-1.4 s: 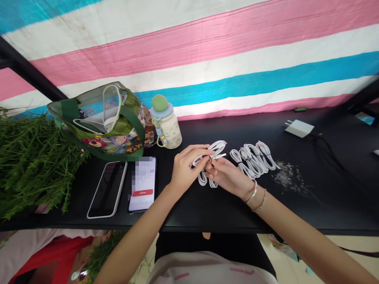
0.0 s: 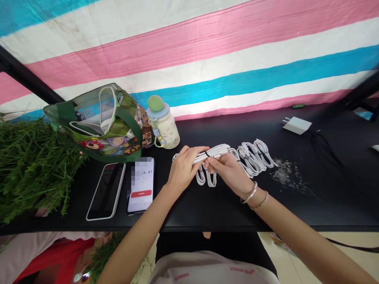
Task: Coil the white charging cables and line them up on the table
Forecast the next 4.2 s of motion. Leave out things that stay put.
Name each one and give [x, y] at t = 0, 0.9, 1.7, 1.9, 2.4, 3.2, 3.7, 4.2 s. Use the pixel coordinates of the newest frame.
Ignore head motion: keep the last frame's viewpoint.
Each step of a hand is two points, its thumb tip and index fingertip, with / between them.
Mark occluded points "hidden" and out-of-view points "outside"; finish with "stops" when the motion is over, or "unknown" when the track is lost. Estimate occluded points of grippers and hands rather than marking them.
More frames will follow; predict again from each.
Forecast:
left hand: [203, 156]/[208, 150] [200, 157]/[209, 151] [204, 157]/[209, 150] [206, 158]/[209, 151] [212, 156]/[210, 154] [210, 153]/[202, 160] [207, 160]/[202, 167] [207, 159]/[200, 168]
right hand: [207, 156]/[207, 163] [204, 156]/[207, 161] [203, 155]/[211, 158] [205, 155]/[210, 156] [210, 154]/[216, 158] [207, 153]/[212, 154] [209, 153]/[212, 159] [210, 153]/[213, 167]

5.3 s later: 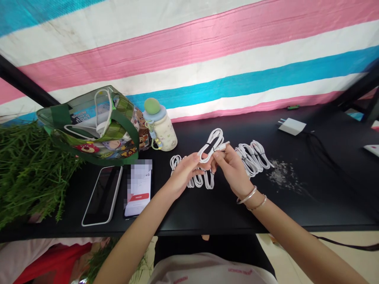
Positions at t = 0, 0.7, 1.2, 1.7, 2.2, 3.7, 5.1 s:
coiled white charging cable: [211, 146] [211, 146] [199, 162] [195, 170] [197, 170] [200, 173] [210, 162]
left hand: [203, 154]/[205, 161] [203, 155]/[202, 152] [197, 152]/[198, 160] [191, 146]/[193, 163] [193, 150]/[187, 162] [201, 157]/[196, 155] [208, 166]/[209, 157]
right hand: [211, 150]/[215, 156] [209, 152]/[214, 153] [200, 166]/[205, 166] [201, 168]/[207, 172] [201, 166]/[207, 170] [203, 166]/[202, 172] [211, 156]/[211, 160]

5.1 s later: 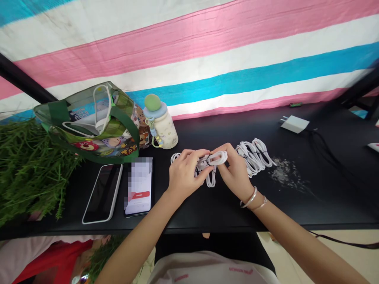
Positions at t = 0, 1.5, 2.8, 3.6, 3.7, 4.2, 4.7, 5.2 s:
coiled white charging cable: [211, 160] [205, 160] [201, 156] [202, 164] [201, 163] [199, 159] [204, 159] [203, 159]
left hand: [209, 164]/[210, 154] [203, 155]/[210, 149] [201, 157]/[200, 161] [207, 158]/[211, 165] [206, 156]/[211, 159] [202, 154]/[207, 153] [203, 160]/[204, 164] [202, 158]/[203, 161]
right hand: [213, 154]/[213, 158] [212, 157]/[208, 164] [209, 156]/[209, 161] [210, 158]/[206, 166] [209, 156]/[207, 162] [210, 151]/[206, 166] [209, 156]/[209, 172] [210, 157]/[212, 169]

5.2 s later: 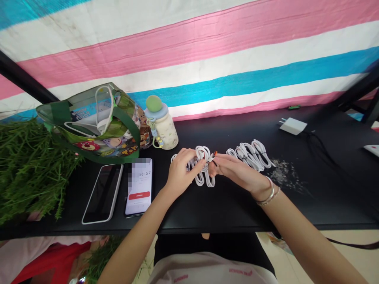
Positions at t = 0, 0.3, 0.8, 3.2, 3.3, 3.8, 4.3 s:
coiled white charging cable: [204, 159] [202, 159] [201, 161] [224, 164] stops
left hand: [202, 159]/[203, 162] [203, 158]/[205, 161] [204, 156]/[206, 158] [218, 185]/[218, 180] [219, 185]/[219, 180] [221, 192]/[213, 178] [209, 170]/[209, 172]

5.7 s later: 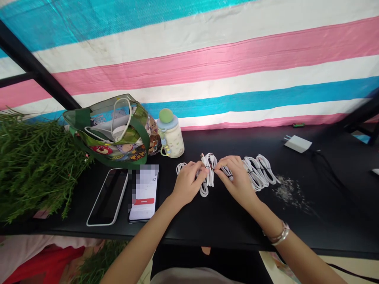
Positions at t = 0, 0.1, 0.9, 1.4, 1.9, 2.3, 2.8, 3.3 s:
coiled white charging cable: [209, 167] [209, 166] [211, 168] [212, 168] [208, 165] [216, 172] [223, 186] [215, 176]
left hand: [206, 167]/[207, 176] [208, 169]/[209, 174] [215, 173]/[212, 168] [211, 175]/[210, 171] [206, 166]/[204, 168] [212, 168]/[214, 172] [218, 181]/[217, 159] [208, 172]/[215, 164]
right hand: [216, 167]/[214, 172] [214, 169]/[213, 174] [215, 171]/[215, 174] [217, 171]/[218, 177] [215, 170]/[215, 178] [221, 166]/[221, 172] [221, 165]/[221, 170] [218, 153]/[219, 157]

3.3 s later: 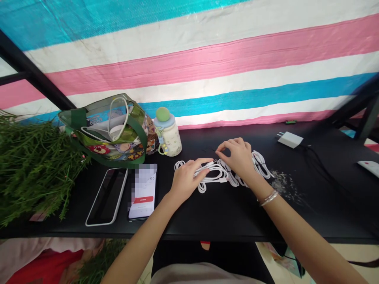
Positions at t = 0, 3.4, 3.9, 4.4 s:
coiled white charging cable: [212, 172] [220, 160] [223, 156] [222, 159]
right hand: [215, 150]/[216, 154] [220, 149]/[220, 154] [230, 143]/[229, 150] [225, 146]/[224, 153]

